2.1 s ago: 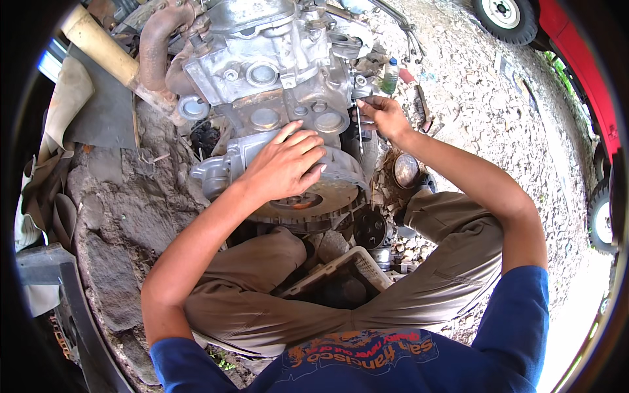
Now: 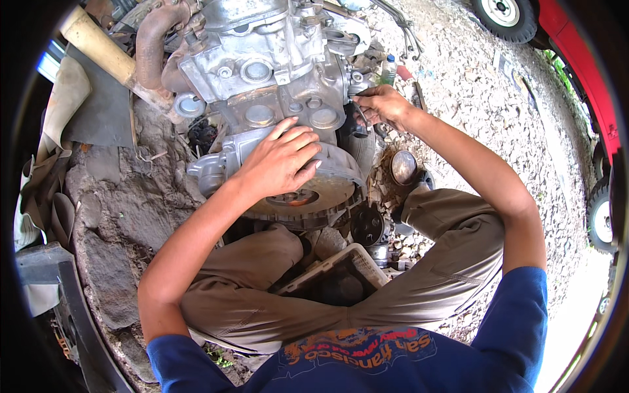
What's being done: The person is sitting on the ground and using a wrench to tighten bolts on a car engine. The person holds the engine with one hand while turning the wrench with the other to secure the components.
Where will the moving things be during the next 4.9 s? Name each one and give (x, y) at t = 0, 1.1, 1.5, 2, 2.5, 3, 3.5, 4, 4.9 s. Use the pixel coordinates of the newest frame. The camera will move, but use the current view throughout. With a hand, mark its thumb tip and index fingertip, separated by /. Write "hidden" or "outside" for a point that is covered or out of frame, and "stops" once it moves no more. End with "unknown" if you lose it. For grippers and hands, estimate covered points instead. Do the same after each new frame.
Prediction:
small silver wrench: (362, 115) (361, 120) (353, 123) (358, 129) stops
right hand: (353, 101)/(353, 105) (352, 110)/(354, 98) (350, 106)/(349, 101) (351, 108)/(351, 100) (352, 113)/(354, 107) (352, 109)/(353, 103) (348, 118)/(349, 121) (355, 112)/(357, 125) (355, 121)/(355, 122)

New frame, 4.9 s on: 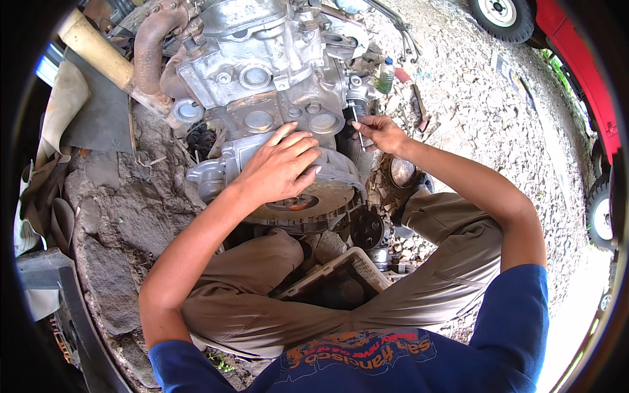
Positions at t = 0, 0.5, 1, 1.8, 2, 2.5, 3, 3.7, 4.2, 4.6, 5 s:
right hand: (353, 125)/(354, 125) (355, 117)/(356, 124) (355, 126)/(358, 127) (357, 122)/(359, 129) (359, 127)/(363, 134) (357, 133)/(364, 133) (355, 133)/(359, 122) (350, 130)/(354, 136) (355, 131)/(358, 138) (358, 136)/(365, 123) (357, 133)/(362, 116)

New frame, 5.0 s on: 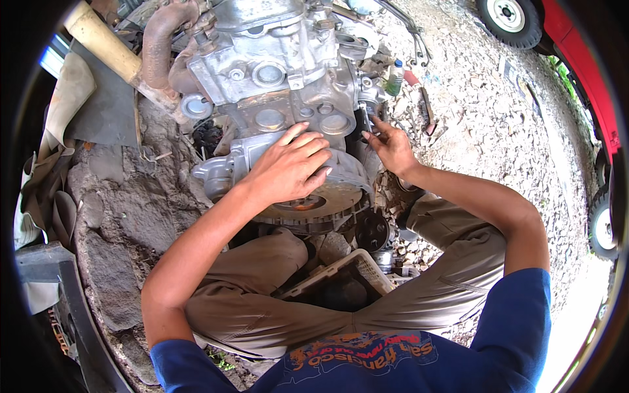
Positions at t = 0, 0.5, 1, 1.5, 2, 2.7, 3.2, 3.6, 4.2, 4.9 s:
right hand: (367, 135)/(372, 117) (374, 131)/(374, 118) (362, 136)/(363, 120) (366, 120)/(367, 126) (365, 132)/(366, 130) (366, 133)/(366, 131) (364, 134)/(365, 131) (361, 131)/(361, 128) stops

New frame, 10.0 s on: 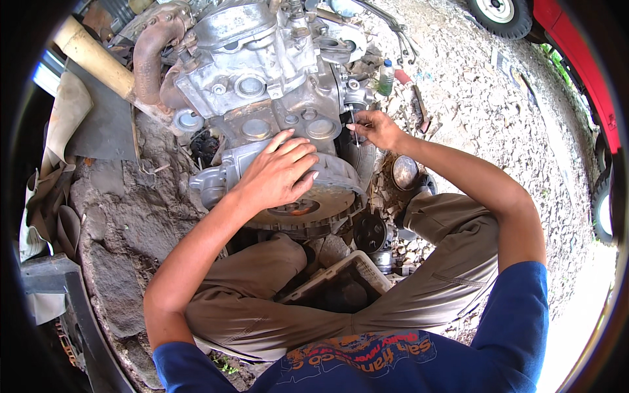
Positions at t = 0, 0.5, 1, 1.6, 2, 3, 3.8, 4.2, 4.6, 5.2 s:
right hand: (350, 128)/(352, 123) (345, 128)/(351, 136) (344, 128)/(347, 135) (349, 128)/(351, 127) (348, 128)/(348, 124) (344, 128)/(353, 136) (352, 127)/(355, 126) (352, 126)/(353, 111) (352, 128)/(354, 112) (346, 120)/(348, 134)

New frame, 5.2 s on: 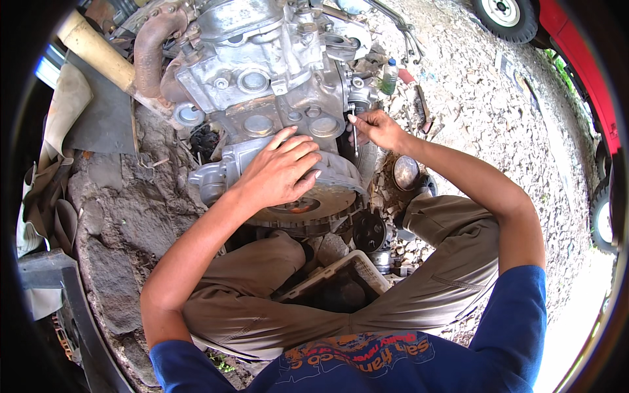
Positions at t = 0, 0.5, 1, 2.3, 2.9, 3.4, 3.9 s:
right hand: (349, 119)/(351, 132) (350, 116)/(356, 135) (353, 125)/(354, 120) (353, 128)/(355, 122) (353, 120)/(355, 139) (354, 113)/(353, 132) (356, 109)/(353, 113)

